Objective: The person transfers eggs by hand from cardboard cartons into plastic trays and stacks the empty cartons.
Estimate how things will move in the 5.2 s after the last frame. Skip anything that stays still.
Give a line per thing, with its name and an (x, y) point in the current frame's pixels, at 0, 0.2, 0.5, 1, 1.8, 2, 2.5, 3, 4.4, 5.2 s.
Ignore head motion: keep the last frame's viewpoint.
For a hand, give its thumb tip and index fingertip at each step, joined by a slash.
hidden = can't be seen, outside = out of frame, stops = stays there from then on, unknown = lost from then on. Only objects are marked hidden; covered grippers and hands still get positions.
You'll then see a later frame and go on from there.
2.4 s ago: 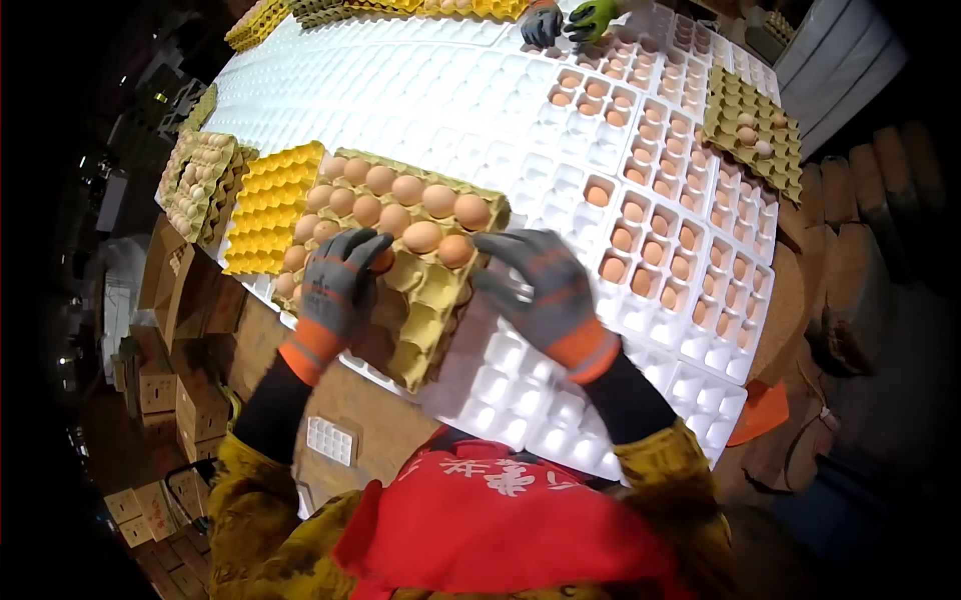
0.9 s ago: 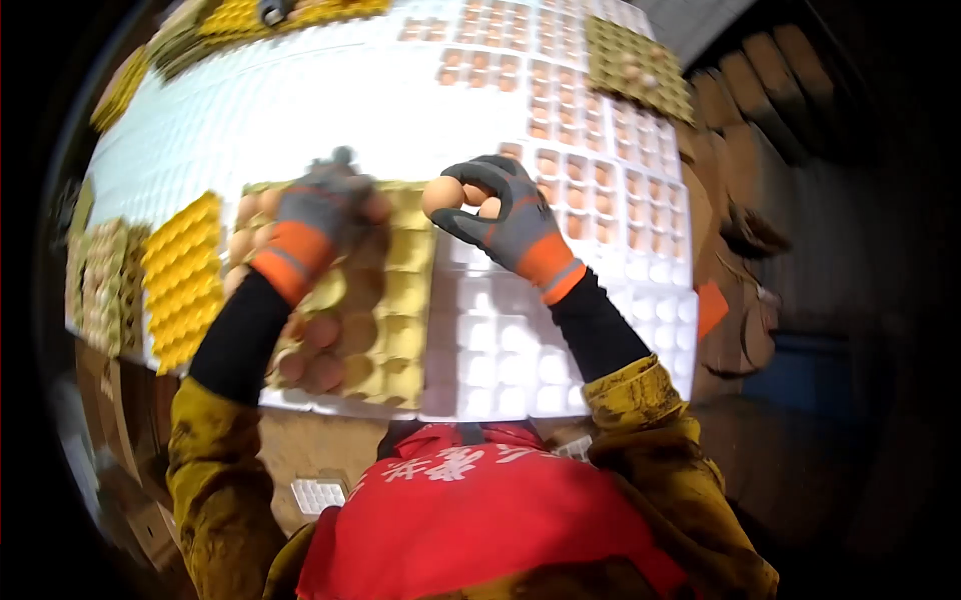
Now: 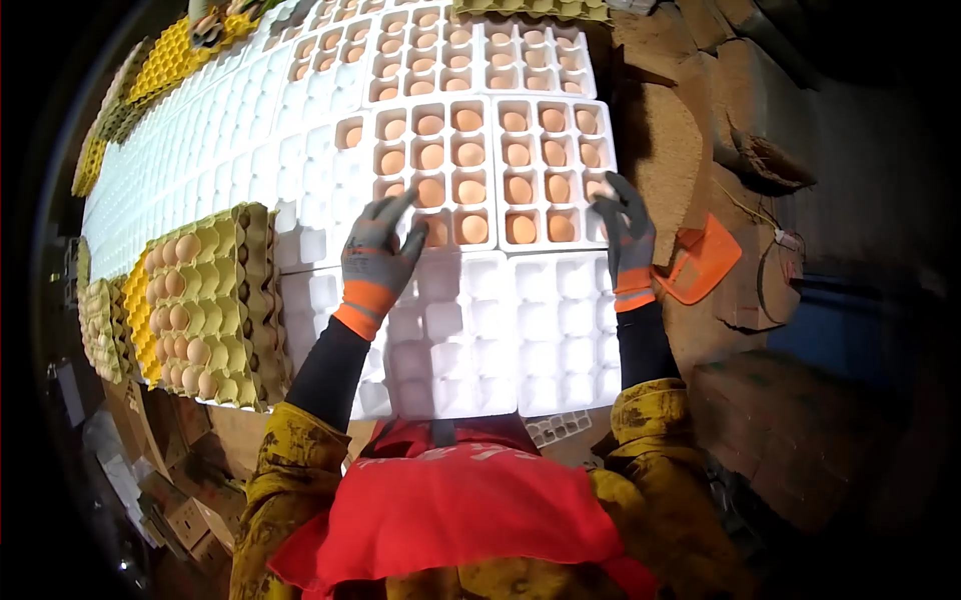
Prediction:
handful of brown eggs: hidden hidden hidden hidden (162, 352) (193, 344) (180, 353) (456, 270) hidden hidden
handful of brown eggs: hidden hidden hidden hidden (188, 256) (189, 250) (375, 275) (564, 277) hidden hidden
handful of brown eggs: hidden hidden hidden hidden hidden hidden hidden hidden (161, 388) (107, 364)
handful of brown eggs: hidden hidden hidden hidden hidden hidden hidden hidden (176, 230) (155, 288)
left hand: (416, 230)/(415, 193) (398, 230)/(407, 202) (329, 316)/(312, 281) (206, 400)/(200, 385) (159, 380)/(147, 355) (186, 377)/(172, 349) (183, 375)/(160, 345) (459, 295)/(460, 272) (176, 396)/(167, 379) (106, 356)/(112, 322)
right hand: (607, 199)/(611, 174) (581, 207)/(588, 176) (548, 204)/(555, 172) (189, 367)/(185, 344) (147, 301)/(146, 271) (167, 302)/(166, 273) (312, 316)/(326, 276) (562, 280)/(572, 252) (153, 245)/(163, 221) (150, 296)/(141, 292)

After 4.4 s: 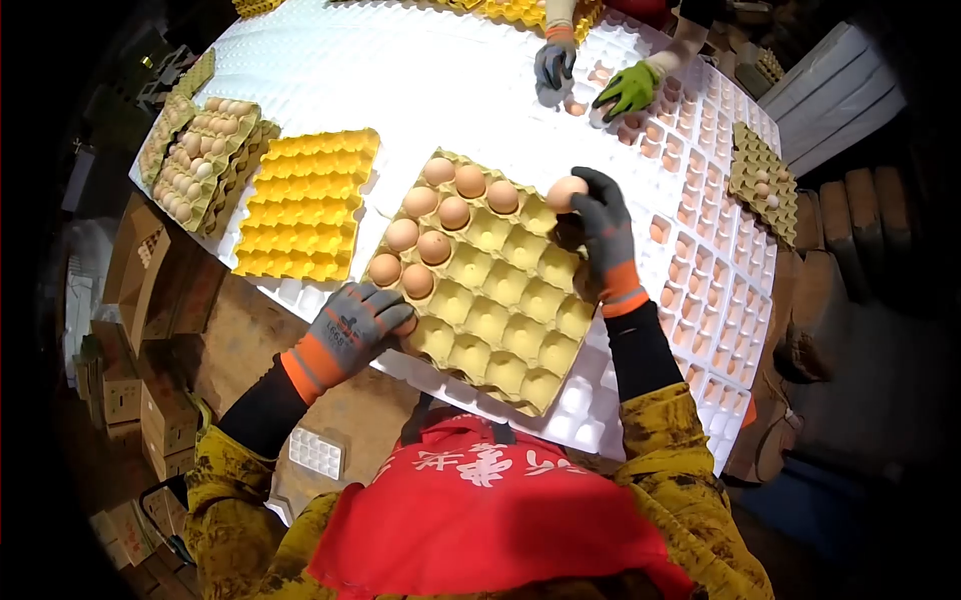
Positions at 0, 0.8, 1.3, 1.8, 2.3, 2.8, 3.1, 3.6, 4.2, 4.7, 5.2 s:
handful of brown eggs: (402, 322) (360, 232) (465, 169) (679, 402) (659, 392) hidden hidden hidden hidden (661, 394) (661, 394)
handful of brown eggs: (566, 195) (458, 206) (666, 362) (705, 417) (718, 420) stops
handful of brown eggs: hidden hidden hidden hidden hidden hidden (371, 298) (366, 266) (360, 254) (643, 445) hidden
handful of brown eggs: hidden hidden hidden hidden hidden hidden hidden (415, 199) (436, 167) (703, 437) (712, 445)
left hand: (392, 339)/(407, 314) (348, 214)/(383, 183) (454, 167)/(466, 146) (684, 419)/(695, 397) (647, 396)/(671, 382) (430, 318)/(390, 281) (376, 312)/(358, 286) (375, 289)/(371, 245) (369, 263)/(366, 222) (640, 461)/(657, 434) (661, 436)/(680, 428)
right hand: (573, 194)/(569, 177) (468, 214)/(451, 195) (679, 371)/(675, 348) (706, 429)/(723, 415) (734, 421)/(744, 408) (606, 335)/(614, 304) (389, 246)/(392, 219) (399, 224)/(417, 189) (427, 182)/(442, 162) (695, 438)/(709, 429) (723, 451)/(729, 437)

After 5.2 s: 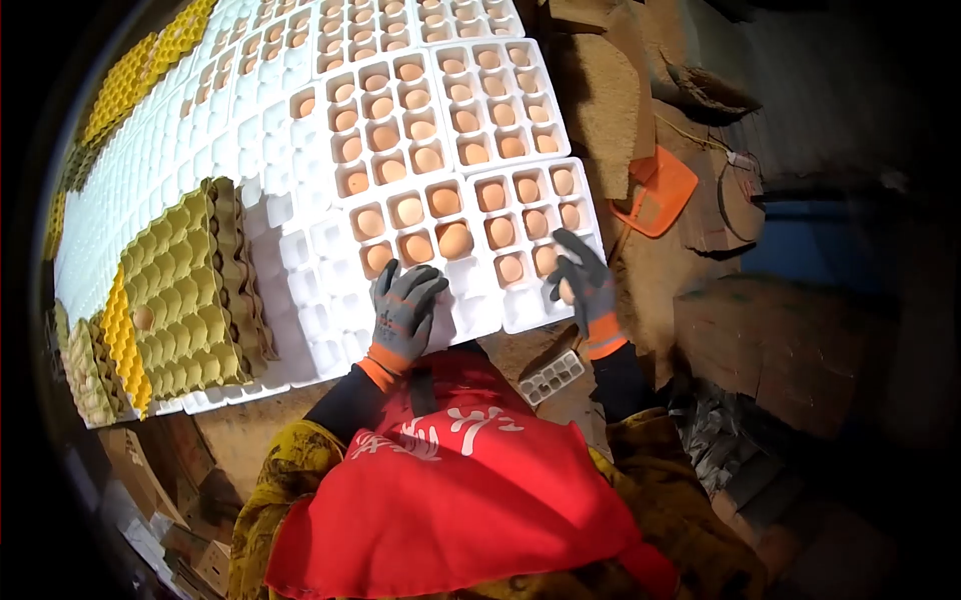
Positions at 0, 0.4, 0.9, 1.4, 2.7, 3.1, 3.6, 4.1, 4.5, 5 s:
brown egg: (143, 318) (143, 318) (143, 318) (143, 318) (261, 399) (222, 334) (192, 265) hidden hidden hidden
left hand: (428, 303)/(441, 278) (460, 260)/(453, 220) (462, 297)/(452, 257) (148, 378)/(126, 376) (304, 473)/(299, 471) (318, 472)/(313, 470) (260, 422)/(255, 416) (275, 406)/(270, 400) (314, 412)/(310, 407) (144, 410)/(135, 388)
right hand: (559, 263)/(559, 237) (570, 244)/(580, 218) (588, 235)/(594, 213) (127, 355)/(114, 320) (254, 406)/(259, 401) (202, 319)/(202, 304) (190, 280)/(189, 262) (197, 262)/(198, 250) (212, 431)/(202, 425) (165, 369)/(143, 346)

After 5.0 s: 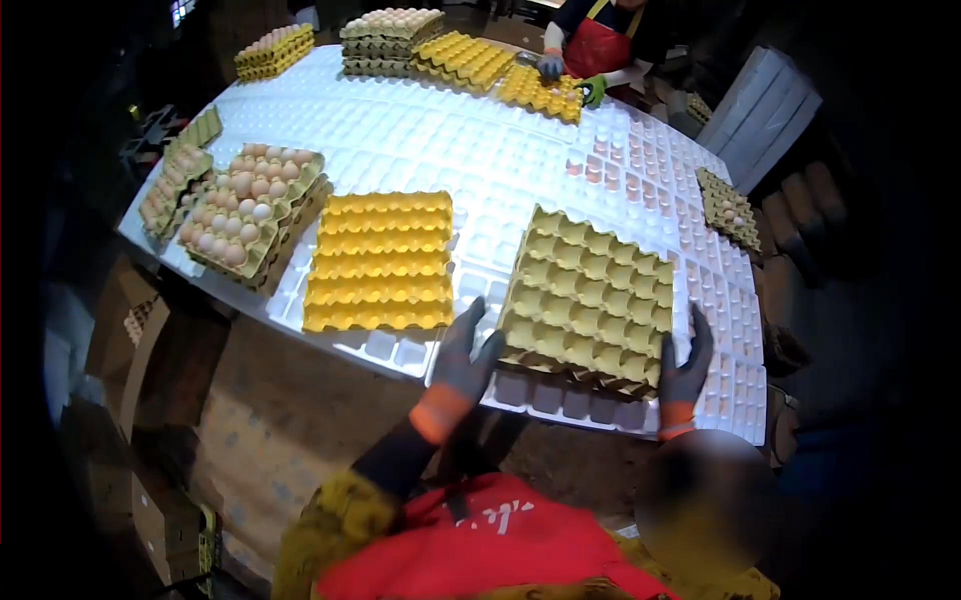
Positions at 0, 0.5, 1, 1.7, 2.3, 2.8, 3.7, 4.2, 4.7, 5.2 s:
green cardboard egg carton: (590, 297) (465, 260) (381, 264) (238, 170) (168, 177) (229, 189) (254, 176) stops
yellow plastic egg tray: (380, 261) (380, 261) hidden hidden (193, 222) (272, 227) hidden hidden hidden hidden
pale brown egg: hidden hidden hidden hidden hidden (370, 187) (460, 220) stops
handful of brown eggs: hidden hidden hidden hidden hidden hidden hidden (621, 360) (608, 311) (633, 314)
handful of brown eggs: hidden hidden hidden hidden hidden hidden (626, 373) (649, 377) (685, 344) (658, 327)
left hand: (497, 336)/(481, 305) (426, 385)/(407, 356) (399, 348)/(383, 326) (185, 235)/(205, 214) (128, 249)/(135, 244) (185, 264)/(191, 252) (518, 321)/(525, 296) (624, 368)/(619, 350) (608, 320)/(613, 284) (628, 325)/(636, 302)
right hand: (668, 336)/(697, 311) (604, 221)/(598, 192) (422, 203)/(427, 187) (386, 133)/(409, 94) (280, 213)/(278, 185) (357, 197)/(368, 171) (677, 369)/(681, 350) (655, 384)/(649, 368) (683, 345)/(678, 323) (655, 339)/(663, 322)

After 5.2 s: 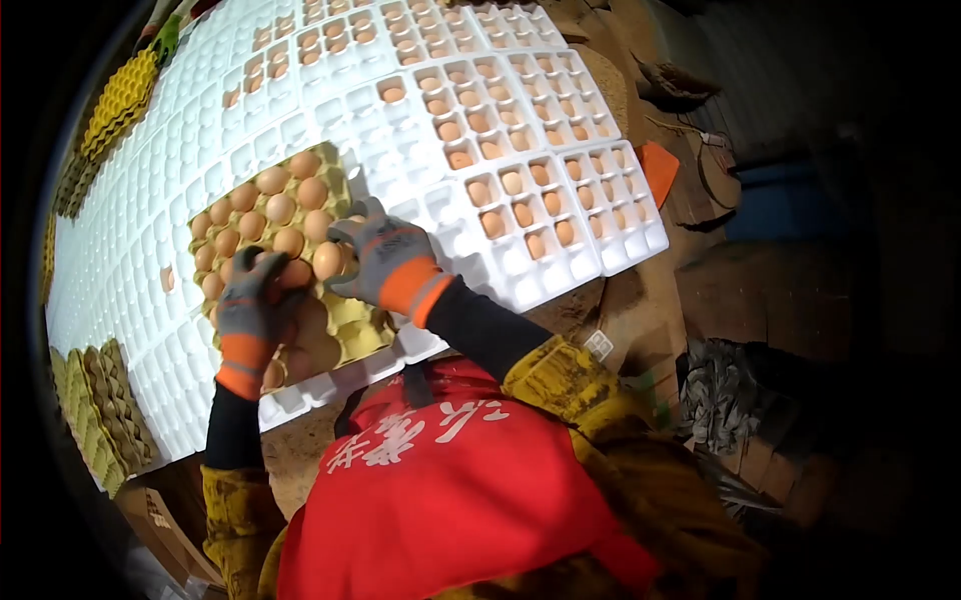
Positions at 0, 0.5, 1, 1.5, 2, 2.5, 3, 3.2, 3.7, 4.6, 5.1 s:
handful of brown eggs: (290, 273) (587, 258) (530, 282) hidden hidden hidden hidden hidden hidden hidden hidden
handful of brown eggs: (332, 258) (623, 252) (643, 243) hidden hidden hidden hidden hidden hidden hidden hidden
handful of brown eggs: hidden hidden hidden hidden (268, 380) (246, 346) (199, 372) (207, 344) (260, 293) hidden hidden
handful of brown eggs: hidden hidden hidden hidden hidden (270, 334) (292, 335) (282, 367) (312, 227) (511, 236) hidden
left hand: (295, 290)/(283, 256) (593, 271)/(584, 243) (530, 282)/(522, 244) (421, 344)/(416, 299) (268, 388)/(259, 367) (245, 354)/(238, 338) (187, 369)/(197, 330) (222, 342)/(210, 316) (259, 307)/(249, 281) (497, 279)/(490, 246) (460, 284)/(445, 255)
right hand: (336, 279)/(342, 238) (616, 267)/(630, 245) (664, 226)/(665, 208) (577, 239)/(571, 214) (278, 346)/(263, 322) (276, 350)/(261, 320) (277, 361)/(273, 329) (286, 387)/(277, 354) (312, 249)/(307, 210) (508, 244)/(496, 221) (442, 217)/(424, 198)

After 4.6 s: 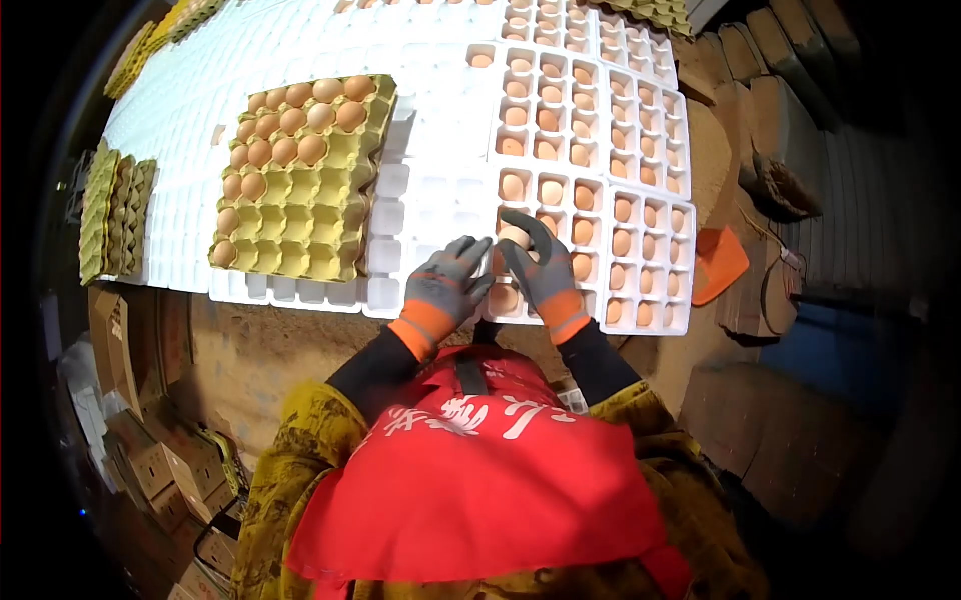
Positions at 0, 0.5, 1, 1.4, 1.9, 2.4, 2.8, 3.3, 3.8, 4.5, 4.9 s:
handful of brown eggs: hidden hidden hidden (217, 158) (244, 117) (274, 106) (329, 25) outside hidden hidden hidden
handful of brown eggs: hidden hidden (348, 119) (361, 83) (329, 103) (472, 125) (430, 27) (447, 10) (438, 8) stops
handful of brown eggs: hidden hidden hidden hidden hidden hidden hidden hidden hidden (194, 146) (215, 170)
handful of brown eggs: hidden hidden hidden hidden hidden hidden hidden hidden (305, 79) (266, 93) (272, 64)
left hand: (481, 276)/(488, 240) (444, 262)/(441, 228) (297, 172)/(309, 140) (227, 161)/(240, 137) (243, 125)/(253, 102) (269, 118)/(274, 94) (330, 26)/(324, 22) (358, 3)/outside (304, 8)/outside (206, 135)/(215, 139) (211, 178)/(225, 155)
right hand: (504, 246)/(504, 218) (456, 190)/(446, 164) (344, 136)/(337, 101) (337, 90)/(347, 52) (307, 129)/(314, 95) (447, 126)/(478, 111) (411, 31)/(431, 9) outside (378, 34)/(383, 12) (261, 94)/(278, 70) (264, 62)/(267, 55)

